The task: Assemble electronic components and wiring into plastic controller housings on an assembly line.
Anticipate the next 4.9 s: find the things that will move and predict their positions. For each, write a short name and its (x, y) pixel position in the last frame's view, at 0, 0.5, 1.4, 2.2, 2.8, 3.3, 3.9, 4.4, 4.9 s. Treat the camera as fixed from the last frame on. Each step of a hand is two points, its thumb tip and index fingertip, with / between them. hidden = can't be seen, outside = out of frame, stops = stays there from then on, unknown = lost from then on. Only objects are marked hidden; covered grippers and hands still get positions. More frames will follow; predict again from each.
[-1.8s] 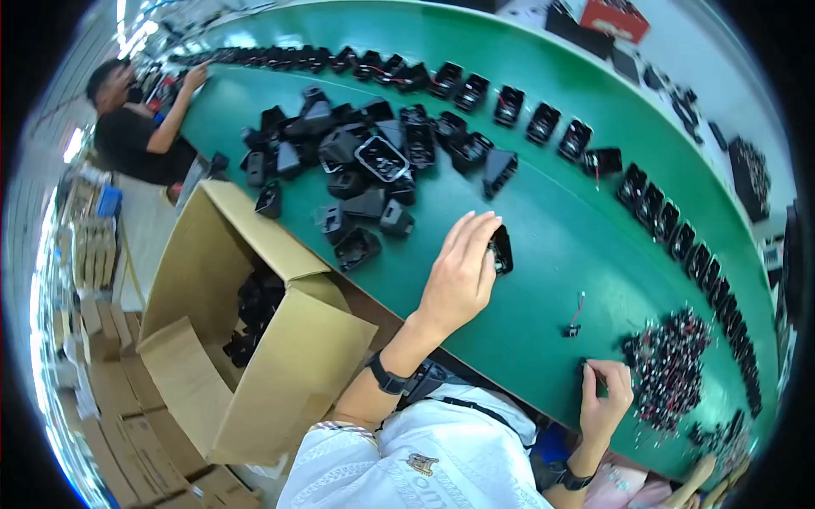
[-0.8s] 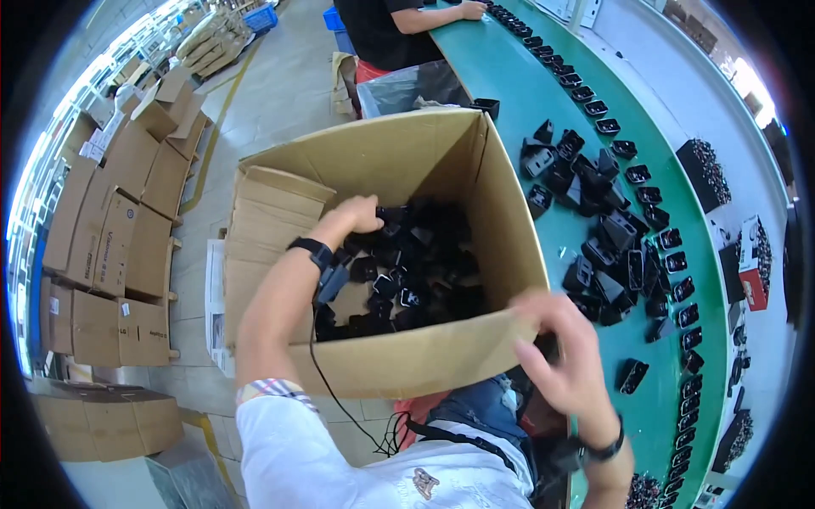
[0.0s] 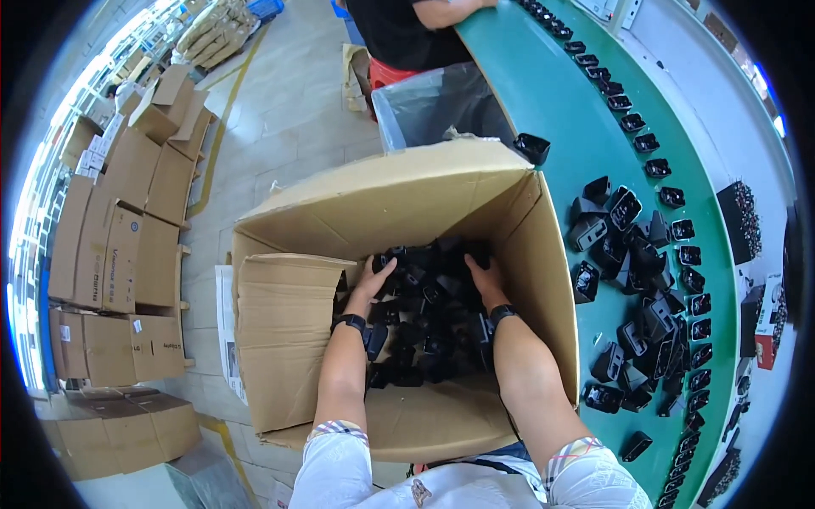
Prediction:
bunch of black plastic housings: (430, 263) (433, 269) (442, 263) (572, 252) (658, 424) (643, 423) (644, 437) stops
black housing with red wire: (698, 400) (698, 400) (698, 400) (698, 400) (698, 400) (698, 400) (698, 400) (698, 400) (693, 383)
left hand: (397, 260)/(370, 254) (414, 265)/(391, 265) (425, 245)/(437, 260) (540, 204)/(570, 204) (692, 416)/(673, 399) (652, 424)/(668, 401) (605, 463)/(622, 455) (413, 326)/(425, 312) (414, 322)/(421, 312)
right hand: (466, 256)/(486, 255) (452, 266)/(483, 263) (455, 251)/(464, 254) (632, 278)/(639, 218) (687, 437)/(685, 421) (672, 435)/(670, 421) (623, 472)/(658, 459) (662, 439)/(677, 434) (682, 382)/(705, 383)

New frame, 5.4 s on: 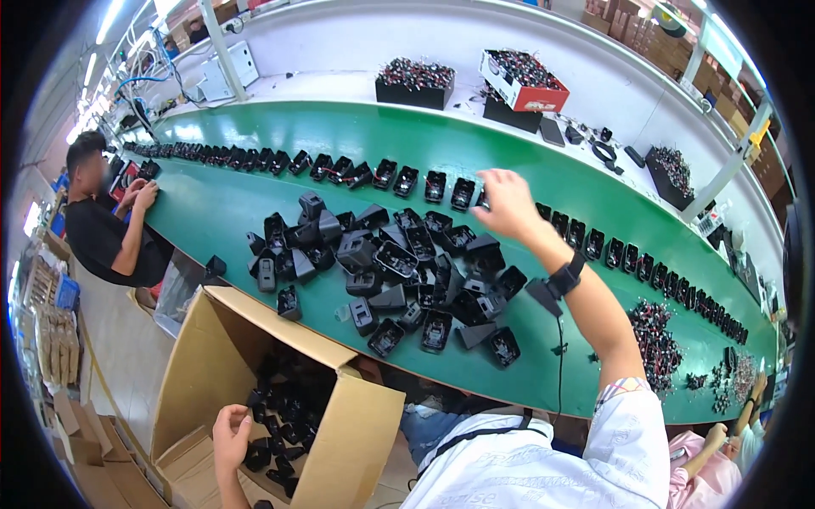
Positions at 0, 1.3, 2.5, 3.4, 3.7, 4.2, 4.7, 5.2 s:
bunch of black plastic housings: hidden hidden (304, 393) (331, 417) (332, 417) (332, 421) (335, 425) (282, 403)
left hand: (247, 421)/(243, 410) (276, 420)/(261, 436) (293, 391)/(280, 396) (307, 429)/(308, 437) (305, 435)/(322, 441) (308, 433)/(327, 435) (302, 417)/(325, 420) (255, 384)/(277, 385)
right hand: (478, 210)/(481, 174) (272, 371)/(279, 338) (291, 385)/(292, 365) (316, 394)/(325, 374) (321, 394)/(327, 373) (307, 400)/(319, 394) (309, 400)/(314, 400) (247, 370)/(257, 380)

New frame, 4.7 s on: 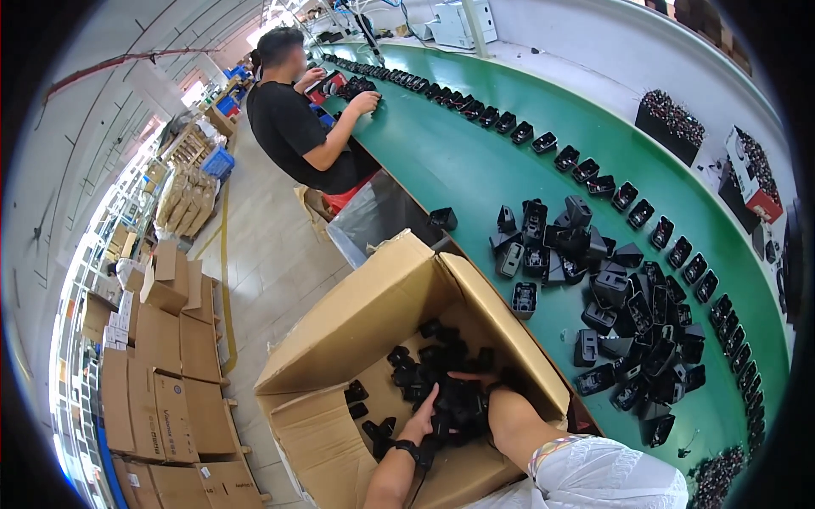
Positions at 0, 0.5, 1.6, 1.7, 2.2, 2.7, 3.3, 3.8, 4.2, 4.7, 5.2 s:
bunch of black plastic housings: (460, 405) (437, 364) (504, 229) (482, 226) (682, 225) (713, 276) (642, 244) (648, 252) (650, 268) (652, 275) (652, 275)
left hand: (439, 385)/(452, 395) (420, 337)/(437, 346) (466, 215)/(488, 234) (463, 209)/(482, 228) (708, 209)/(689, 225) (743, 270)/(717, 273) (668, 253)/(625, 231) (677, 275)/(639, 240) (665, 255)/(640, 232) (663, 251)/(659, 238) (651, 283)/(654, 259)
right hand: (453, 371)/(453, 371) (426, 324)/(428, 336) (523, 208)/(517, 198) (516, 199)/(509, 191) (721, 247)/(715, 222) (730, 269)/(727, 256) (672, 217)/(652, 215) (681, 260)/(648, 236) (691, 288)/(654, 234) (670, 270)/(654, 238) (675, 244)/(663, 236)

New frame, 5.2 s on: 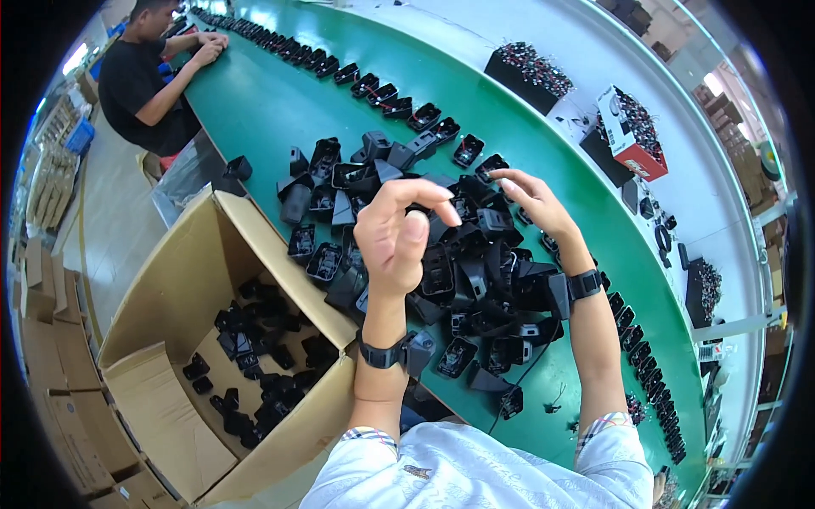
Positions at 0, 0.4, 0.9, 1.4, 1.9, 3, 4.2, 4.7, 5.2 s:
black plastic housing: hidden hidden (529, 254) (529, 254) (552, 256) hidden hidden hidden hidden
black plastic housing: (423, 144) (423, 144) (423, 144) (423, 144) (423, 144) (423, 144) hidden (471, 76) (558, 439)
left hand: (420, 217)/(440, 189) (410, 300)/(433, 279) (415, 322)/(419, 314) (476, 203)/(472, 187) (464, 196)/(461, 164) (416, 189)/(419, 150) (417, 147)/(390, 111) (481, 79)/(462, 57) (581, 433)/(594, 394)
right hand: (503, 183)/(490, 176) (477, 170)/(477, 190) (563, 185)/(553, 188) (560, 289)/(557, 276) (551, 278)/(550, 249) (489, 205)/(488, 193) (496, 210)/(494, 194) (615, 387)/(621, 371) (528, 399)/(547, 392)

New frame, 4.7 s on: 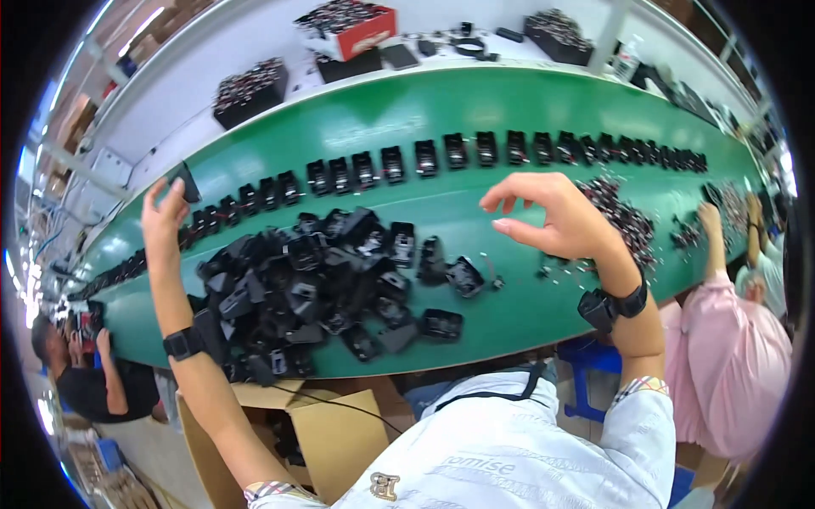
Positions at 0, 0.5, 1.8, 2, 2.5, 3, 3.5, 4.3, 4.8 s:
black plastic housing: (182, 183) (504, 331) (531, 323) (528, 323) (526, 319) (526, 315) (525, 316) (529, 301) (530, 298)
small circuit board with red wire: (497, 282) (484, 290) (542, 328) (536, 328) (533, 325) (527, 323) (519, 324) (525, 306) (524, 308)
black plastic housing: (432, 261) (432, 261) (432, 261) (432, 261) (432, 261) (432, 261) (432, 261) (432, 261) (471, 289)
left hand: (180, 185)/(169, 180) (476, 320)/(471, 262) (510, 323)/(520, 295) (507, 322)/(516, 295) (507, 323)/(514, 292) (510, 322)/(514, 292) (507, 322)/(513, 287) (481, 313)/(483, 289) (481, 318)/(488, 293)
right hand: (499, 226)/(488, 206) (477, 299)/(488, 277) (543, 333)/(548, 327) (536, 336)/(543, 331) (535, 332)/(543, 329) (530, 330)/(538, 328) (526, 350)/(536, 318) (525, 334)/(528, 311) (559, 301)/(562, 280)

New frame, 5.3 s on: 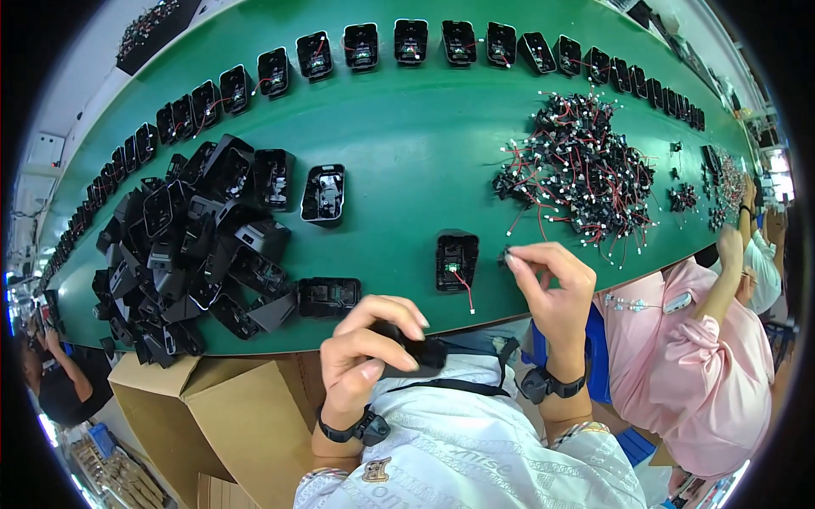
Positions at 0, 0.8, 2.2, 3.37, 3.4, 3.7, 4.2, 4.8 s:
black plastic housing: (410, 350) (426, 356) (418, 347) (454, 332) (458, 330) (469, 331) (480, 342) (499, 263)
small circuit board with red wire: (508, 257) (432, 337) (427, 365) (465, 363) (466, 363) (477, 362) (489, 316) (498, 278)
left hand: (381, 371)/(409, 363) (432, 334)/(446, 325) (382, 361)/(400, 309) (425, 346)/(431, 290) (432, 343)/(436, 290) (443, 321)/(462, 296) (456, 326)/(475, 298) (448, 303)/(457, 240)
right hand: (514, 262)/(518, 248) (453, 348)/(462, 335) (434, 377)/(437, 362) (465, 375)/(466, 348) (473, 372)/(475, 345) (474, 368)/(475, 338) (478, 370)/(482, 341) (496, 291)/(500, 267)

